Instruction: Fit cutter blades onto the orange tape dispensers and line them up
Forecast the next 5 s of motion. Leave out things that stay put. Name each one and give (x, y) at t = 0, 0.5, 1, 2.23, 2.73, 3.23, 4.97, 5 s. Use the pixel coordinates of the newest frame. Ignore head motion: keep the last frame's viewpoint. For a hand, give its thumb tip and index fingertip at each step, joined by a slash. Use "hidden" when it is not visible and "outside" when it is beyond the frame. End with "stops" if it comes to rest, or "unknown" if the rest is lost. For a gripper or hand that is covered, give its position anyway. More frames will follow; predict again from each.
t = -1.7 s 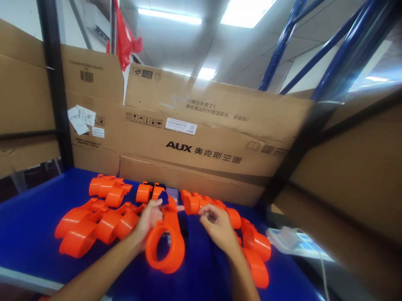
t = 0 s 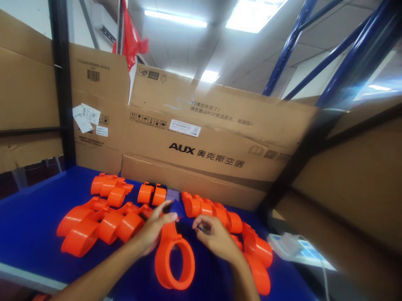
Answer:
orange tape dispenser: (173, 253) (197, 263) (195, 241) (191, 229) (182, 220) (173, 216) (141, 177) (141, 177)
blue plastic blade guard: (177, 209) (178, 218) (190, 213) (193, 219) (195, 226) (187, 225) (143, 167) (143, 167)
left hand: (175, 214)/(174, 199) (178, 226)/(186, 208) (175, 216)/(176, 193) (179, 227)/(177, 197) (178, 235)/(177, 198) (177, 218)/(174, 208) (133, 169)/(125, 175) (133, 169)/(125, 175)
right hand: (198, 231)/(195, 229) (197, 211)/(194, 207) (200, 217)/(193, 206) (193, 225)/(193, 207) (185, 238)/(191, 207) (182, 232)/(185, 208) (229, 204)/(212, 203) (229, 204)/(212, 204)

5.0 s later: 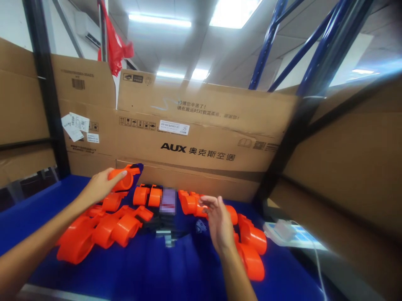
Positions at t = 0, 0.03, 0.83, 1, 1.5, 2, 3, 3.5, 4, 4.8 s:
orange tape dispenser: (122, 178) (122, 178) (127, 185) (127, 186) (127, 192) stops
orange tape dispenser: (113, 201) (113, 201) (113, 201) (113, 201) (113, 201) (107, 200) (174, 233) (177, 232) (158, 214) (159, 218)
left hand: (126, 172)/(119, 179) (126, 172)/(119, 179) (137, 179)/(124, 183) (137, 181)/(125, 187) unknown
right hand: (220, 197)/(204, 198) (219, 197)/(204, 198) (217, 197)/(206, 201) (216, 197)/(206, 200) (214, 197)/(205, 201) (210, 199)/(205, 201) (192, 202)/(189, 195) (196, 199)/(189, 195) (170, 236)/(170, 233) (175, 236)/(176, 232)

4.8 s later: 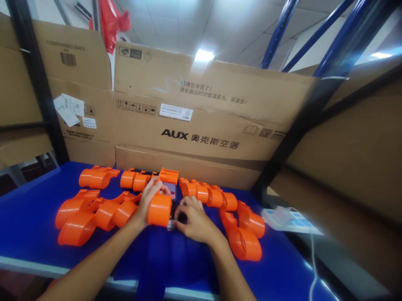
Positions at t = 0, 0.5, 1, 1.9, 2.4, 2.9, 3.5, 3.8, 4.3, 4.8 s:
orange tape dispenser: (161, 202) (160, 202) (159, 201) (168, 214) (167, 211) (162, 214) (163, 223) (167, 224) (168, 218) (169, 220)
silver cutter blade: hidden hidden (175, 212) (184, 198) (188, 193) (192, 191) (192, 190) (191, 190) (185, 183) (180, 183)
left hand: (162, 182)/(161, 184) (161, 181)/(161, 185) (160, 180)/(160, 185) (173, 190)/(174, 189) (170, 188)/(170, 191) (164, 182)/(168, 195) (169, 188)/(170, 193) (172, 190)/(173, 193) (168, 186)/(170, 193) (170, 188)/(171, 197)
right hand: (175, 220)/(177, 216) (180, 208)/(178, 210) (181, 209)/(178, 206) (189, 193)/(189, 189) (192, 191)/(192, 190) (196, 188)/(194, 187) (191, 192)/(188, 188) (190, 192)/(188, 186) (197, 189)/(193, 185) (192, 191)/(188, 185)

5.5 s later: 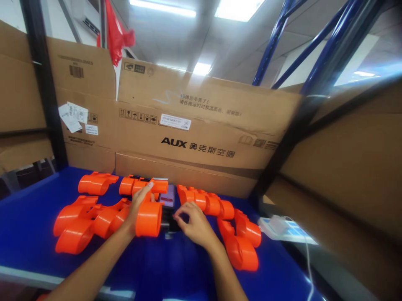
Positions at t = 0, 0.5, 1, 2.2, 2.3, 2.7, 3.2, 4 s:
orange tape dispenser: hidden hidden (159, 219) (169, 235) (169, 236) (163, 230) (160, 227) (156, 222)
black blade holder strip: hidden (174, 223) (184, 197) (179, 197) (177, 198) (169, 192) (165, 190) (159, 187)
right hand: (177, 216)/(176, 216) (177, 227)/(175, 224) (184, 200)/(183, 195) (182, 203)/(179, 194) (181, 204)/(178, 193) (196, 206)/(193, 207) (200, 214)/(205, 216) (198, 217)/(200, 216)

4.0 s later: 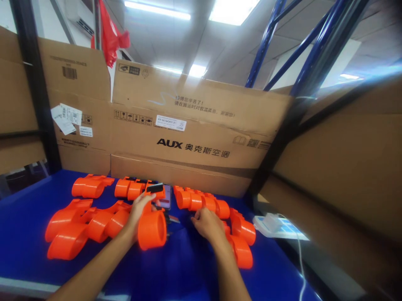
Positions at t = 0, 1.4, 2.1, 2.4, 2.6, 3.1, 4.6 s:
orange tape dispenser: (152, 224) (162, 235) (161, 235) (161, 235) (161, 235) (158, 251) (150, 237)
black blade holder strip: (155, 188) (167, 195) (166, 194) (165, 194) (165, 194) (175, 206) hidden
blue plastic blade guard: hidden (179, 204) (175, 203) (174, 200) (174, 201) (182, 215) (160, 198)
left hand: (156, 194)/(156, 198) (167, 201)/(168, 200) (166, 200)/(167, 199) (166, 200)/(166, 199) (166, 200)/(166, 200) (175, 214)/(179, 197) (160, 191)/(165, 191)
right hand: (194, 218)/(196, 217) (179, 205)/(182, 204) (178, 208)/(176, 203) (179, 209)/(176, 207) (178, 210)/(174, 207) (188, 204)/(181, 193) (189, 229)/(182, 226)

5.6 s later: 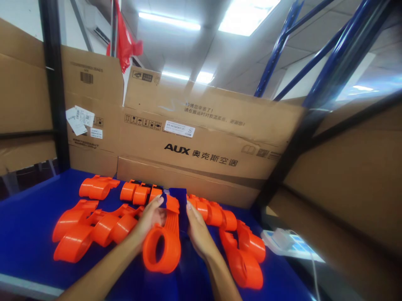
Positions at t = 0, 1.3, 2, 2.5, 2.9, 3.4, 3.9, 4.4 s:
orange tape dispenser: (163, 241) (180, 219) (164, 204) (163, 206) (162, 206) (190, 211) (171, 205) (108, 179)
black blade holder strip: hidden hidden hidden hidden hidden (192, 182) (186, 176) (119, 172)
blue plastic blade guard: (179, 203) (181, 206) (180, 215) (180, 215) (179, 216) (202, 197) (188, 190) hidden
left hand: (166, 197)/(169, 195) (168, 209)/(166, 192) (170, 207)/(165, 191) (170, 207)/(163, 195) (169, 207)/(163, 195) (182, 233)/(181, 200) (169, 214)/(170, 195) (113, 176)/(103, 177)

